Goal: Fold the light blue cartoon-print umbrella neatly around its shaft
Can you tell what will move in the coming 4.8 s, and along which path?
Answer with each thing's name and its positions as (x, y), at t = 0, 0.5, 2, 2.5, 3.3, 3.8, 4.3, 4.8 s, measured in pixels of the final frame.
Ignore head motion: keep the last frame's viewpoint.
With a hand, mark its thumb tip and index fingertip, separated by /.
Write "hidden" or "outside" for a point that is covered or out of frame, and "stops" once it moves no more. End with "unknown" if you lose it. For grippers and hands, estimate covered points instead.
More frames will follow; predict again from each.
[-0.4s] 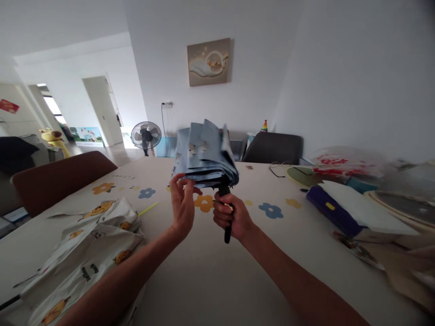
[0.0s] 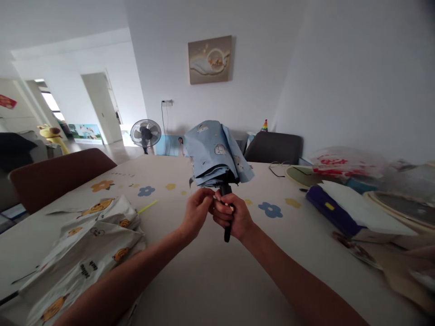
light blue cartoon-print umbrella: (216, 158) (227, 153) (218, 172) (236, 188) (240, 185) stops
left hand: (212, 196)/(215, 195) (217, 195)/(221, 191) (226, 205)/(229, 210) (219, 204)/(231, 211) (226, 211)/(230, 221) (233, 215)/(229, 216) (231, 215)/(227, 222) (231, 215)/(227, 223)
right hand: (221, 199)/(222, 200) (212, 197)/(218, 196) (217, 217)/(218, 218) (223, 222)/(222, 230) stops

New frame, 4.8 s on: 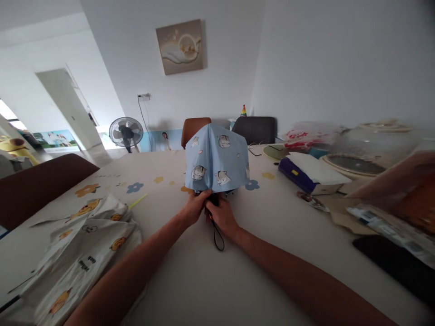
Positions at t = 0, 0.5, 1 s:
light blue cartoon-print umbrella: (216, 163) (213, 161) (202, 163)
right hand: (205, 201)/(207, 206) (203, 202)/(203, 203) (207, 192)/(213, 206)

